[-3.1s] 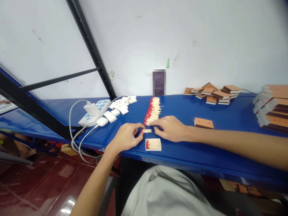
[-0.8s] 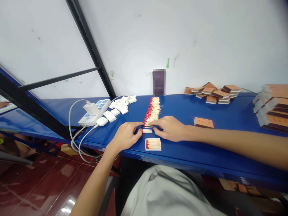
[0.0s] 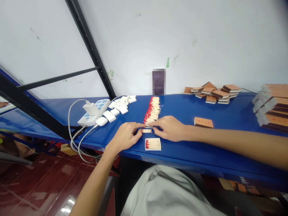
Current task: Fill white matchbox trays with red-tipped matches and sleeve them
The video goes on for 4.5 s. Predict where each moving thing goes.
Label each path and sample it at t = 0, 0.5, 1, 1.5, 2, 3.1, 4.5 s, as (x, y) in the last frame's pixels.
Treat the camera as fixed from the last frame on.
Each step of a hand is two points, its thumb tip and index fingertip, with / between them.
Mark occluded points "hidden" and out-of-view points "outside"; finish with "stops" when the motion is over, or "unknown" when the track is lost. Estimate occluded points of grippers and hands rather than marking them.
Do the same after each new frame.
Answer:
left hand: (141, 130)/(146, 127) (143, 131)/(148, 127) (143, 131)/(147, 129) (138, 132)/(145, 123) (144, 131)/(145, 130) (146, 130)/(142, 133) (144, 137)/(142, 143)
right hand: (154, 129)/(148, 127) (154, 129)/(148, 127) (155, 129)/(149, 128) (155, 129)/(147, 126) (151, 131)/(152, 132) (149, 131)/(153, 132) (154, 137)/(161, 139)

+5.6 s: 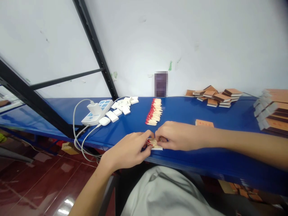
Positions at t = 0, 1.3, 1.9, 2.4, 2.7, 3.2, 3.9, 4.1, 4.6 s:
left hand: (151, 148)/(150, 147) (149, 142)/(151, 145) (152, 149)/(152, 144) (153, 149)/(152, 141) (153, 149)/(152, 142) (144, 130)/(147, 127) (142, 128)/(147, 123) stops
right hand: (161, 144)/(169, 147) (156, 145)/(163, 151) (159, 144)/(163, 146) (160, 139)/(162, 143) (159, 140)/(161, 143) (157, 127)/(154, 126) (156, 126)/(149, 125) stops

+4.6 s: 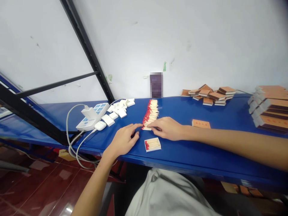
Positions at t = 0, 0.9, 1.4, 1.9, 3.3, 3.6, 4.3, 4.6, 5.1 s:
left hand: (138, 132)/(143, 126) (138, 131)/(143, 128) (138, 132)/(142, 129) (138, 134)/(143, 131) (139, 133)/(143, 128) (139, 133)/(143, 130) (139, 133)/(143, 128) (139, 132)/(143, 129) (138, 132)/(141, 132)
right hand: (153, 130)/(146, 129) (152, 131)/(145, 130) (153, 132)/(145, 133) (153, 131)/(144, 131) (152, 131)/(146, 133) (153, 131)/(146, 133) (153, 131)/(147, 133) (152, 132)/(145, 131) (155, 132)/(150, 136)

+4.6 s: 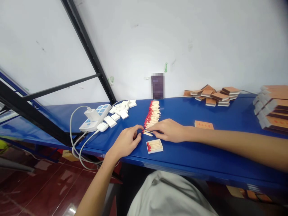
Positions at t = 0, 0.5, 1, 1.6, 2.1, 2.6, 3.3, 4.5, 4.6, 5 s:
left hand: (141, 134)/(145, 130) (140, 133)/(143, 133) (140, 134)/(143, 133) (141, 134)/(144, 133) (143, 135)/(146, 130) (144, 135)/(145, 137) (146, 133)/(145, 136) (143, 137)/(142, 140) (144, 138)/(143, 140) (144, 139)/(142, 141)
right hand: (154, 133)/(147, 133) (157, 134)/(152, 137) (158, 134)/(153, 138) (156, 133)/(150, 135) (155, 133)/(149, 134) (154, 135)/(150, 136) (153, 136)/(151, 136) (158, 144)/(161, 146) (157, 149)/(160, 152) (155, 137)/(154, 139)

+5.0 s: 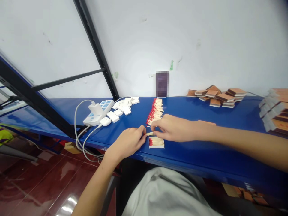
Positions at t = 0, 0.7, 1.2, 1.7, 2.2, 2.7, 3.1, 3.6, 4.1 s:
small bunch of red-tipped matches: (150, 134) (151, 134) (151, 133) (151, 133) (151, 132) (151, 132) (151, 132) (155, 140) (156, 142)
left hand: (146, 135)/(144, 137) (148, 135)/(146, 136) (148, 134)/(146, 136) (148, 134)/(146, 135) (149, 133)/(145, 134) (149, 133)/(145, 134) (149, 133)/(145, 133) (153, 142)/(152, 144) (154, 151)/(153, 140)
right hand: (157, 134)/(157, 136) (153, 135)/(153, 137) (156, 133)/(155, 134) (157, 133)/(156, 135) (156, 131)/(156, 135) (155, 133)/(156, 135) (157, 133)/(157, 134) (164, 143)/(162, 145) (163, 142)/(164, 145)

